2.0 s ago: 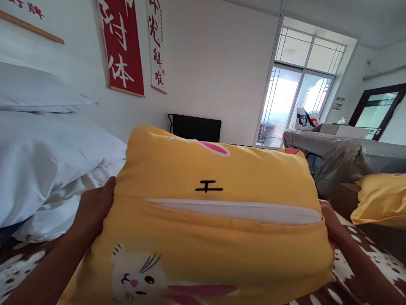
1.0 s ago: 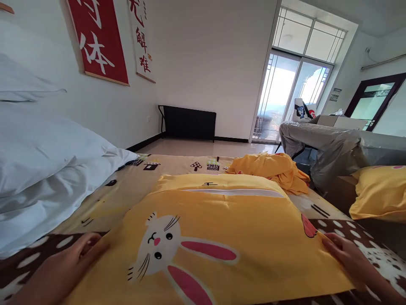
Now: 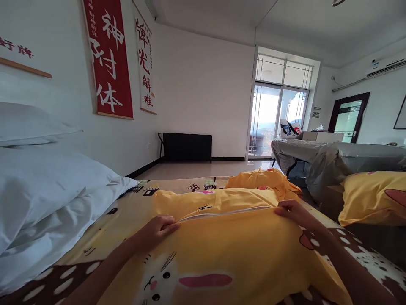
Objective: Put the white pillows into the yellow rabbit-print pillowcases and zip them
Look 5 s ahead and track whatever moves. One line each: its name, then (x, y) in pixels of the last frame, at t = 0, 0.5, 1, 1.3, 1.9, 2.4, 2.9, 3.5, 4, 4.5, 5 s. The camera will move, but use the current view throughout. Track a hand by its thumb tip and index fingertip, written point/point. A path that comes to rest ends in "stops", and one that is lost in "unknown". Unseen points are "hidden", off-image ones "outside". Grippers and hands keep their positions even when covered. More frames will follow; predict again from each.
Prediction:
pillow in yellow rabbit-print pillowcase: (222, 247) (218, 255) (212, 196) (211, 204) (207, 199) (215, 200) (215, 200) (218, 197) (218, 197) (214, 197) (213, 198)
left hand: (179, 224)/(166, 234) (177, 216)/(167, 231) (157, 163)/(147, 182) (187, 210)/(177, 223) (186, 212)/(174, 227) (183, 207)/(177, 223) (183, 207)/(178, 222) (180, 217)/(175, 222) (171, 229)/(174, 227) (175, 224)/(171, 227) (177, 222)/(177, 225)
right hand: (274, 210)/(285, 216) (260, 208)/(267, 217) (282, 164)/(283, 179) (260, 204)/(260, 216) (184, 223)/(185, 226) (186, 234)/(183, 240) (180, 234)/(178, 238) (184, 236)/(178, 242) (182, 245)/(177, 252) (206, 238)/(205, 240) (265, 214)/(264, 217)

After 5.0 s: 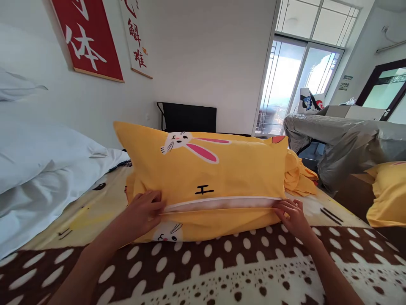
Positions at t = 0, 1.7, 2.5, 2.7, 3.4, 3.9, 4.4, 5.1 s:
pillow in yellow rabbit-print pillowcase: (209, 185) (199, 187) (201, 183) stops
left hand: (160, 215)/(159, 218) (286, 225)/(282, 225) (281, 214)/(282, 214) (282, 209)/(281, 214) (283, 206)/(282, 211) (282, 209)/(281, 213) (279, 212)/(281, 212) (283, 211)/(281, 212)
right hand: (276, 209)/(274, 211) (282, 206)/(283, 210) (282, 205)/(282, 209) (284, 207)/(284, 210) (287, 210)/(288, 213) (286, 212)/(288, 215) (286, 211)/(288, 215) (283, 200)/(285, 210)

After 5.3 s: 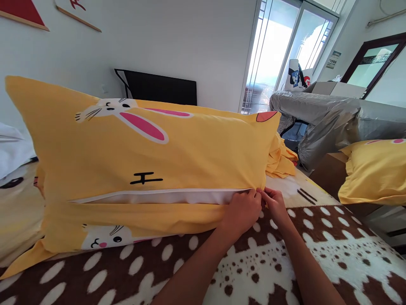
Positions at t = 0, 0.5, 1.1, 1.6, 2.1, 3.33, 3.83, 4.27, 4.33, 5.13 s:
pillow in yellow rabbit-print pillowcase: (150, 176) (154, 175) (153, 176) (160, 178) (148, 186) (143, 181) (146, 181) (149, 182) (150, 181) (158, 180)
left hand: (256, 202)/(257, 200) (253, 195)/(250, 199) (240, 194)/(240, 198) (212, 207)/(213, 217) (208, 227)/(210, 230) (105, 219)/(111, 234) (65, 225)/(71, 243) (46, 227)/(42, 242) (48, 226)/(49, 239) (53, 225)/(64, 234)
right hand: (258, 190)/(260, 200) (262, 186)/(268, 199) (262, 187)/(265, 196) (260, 192)/(261, 199) (220, 213)/(213, 218) (195, 214)/(195, 224) (194, 214)/(195, 222) (195, 215)/(198, 222) (196, 214)/(199, 223) (192, 222)/(196, 231)

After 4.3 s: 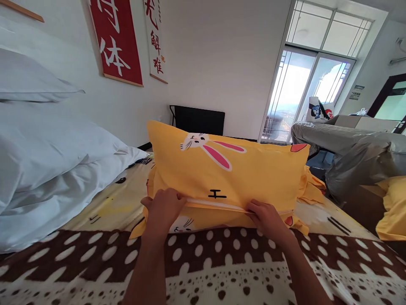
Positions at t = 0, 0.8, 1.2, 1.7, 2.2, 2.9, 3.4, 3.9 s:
pillow in yellow rabbit-print pillowcase: (222, 184) (225, 184) (226, 183) (229, 183) (228, 183) (228, 184) (223, 189) (223, 221)
left hand: (179, 200)/(178, 207) (178, 201)/(178, 209) (174, 201)/(172, 210) (170, 210)/(165, 217) (170, 207)/(163, 217) (189, 212)/(192, 209) (184, 222)/(181, 234) (124, 247)/(136, 215)
right hand: (248, 211)/(249, 218) (246, 216)/(249, 223) (244, 216)/(246, 224) (248, 216)/(251, 225) (247, 217)/(251, 225) (254, 224)/(251, 224) (254, 233)/(252, 233) (333, 197)/(327, 183)

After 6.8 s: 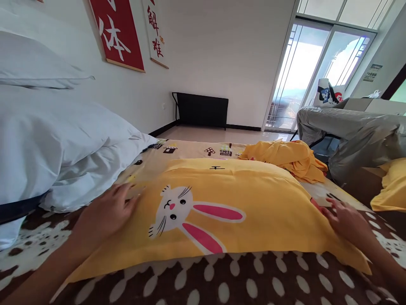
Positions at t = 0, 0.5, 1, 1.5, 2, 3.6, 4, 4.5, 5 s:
pillow in yellow rabbit-print pillowcase: (222, 209) (223, 207) (222, 209) (223, 206) (220, 209) (226, 217) (223, 216) (220, 211) (220, 209)
left hand: (146, 194)/(142, 190) (202, 180)/(203, 171) (170, 179)/(176, 168) (222, 166)/(219, 164) (195, 162)/(193, 163) (192, 127)/(188, 136) (234, 157)/(230, 159) (198, 163)/(197, 167) (167, 159)/(167, 157)
right hand: (315, 207)/(316, 204) (258, 184)/(253, 174) (288, 170)/(287, 176) (233, 165)/(232, 168) (258, 163)/(256, 167) (276, 172)/(282, 175) (233, 167)/(235, 163) (262, 172)/(260, 181) (285, 183)/(283, 185)

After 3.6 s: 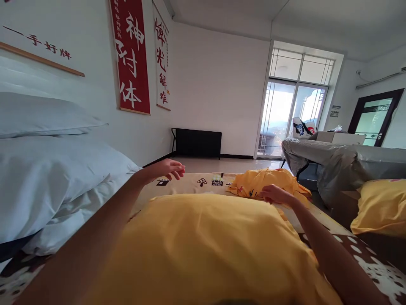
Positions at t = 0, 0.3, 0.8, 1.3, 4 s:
left hand: (186, 167)/(182, 174) (221, 189)/(218, 191) (190, 196)/(189, 200) (163, 194)/(163, 192) unknown
right hand: (257, 200)/(262, 203) (220, 198)/(223, 194) (249, 202)/(249, 211) (270, 211)/(270, 213) (228, 195)/(227, 194)

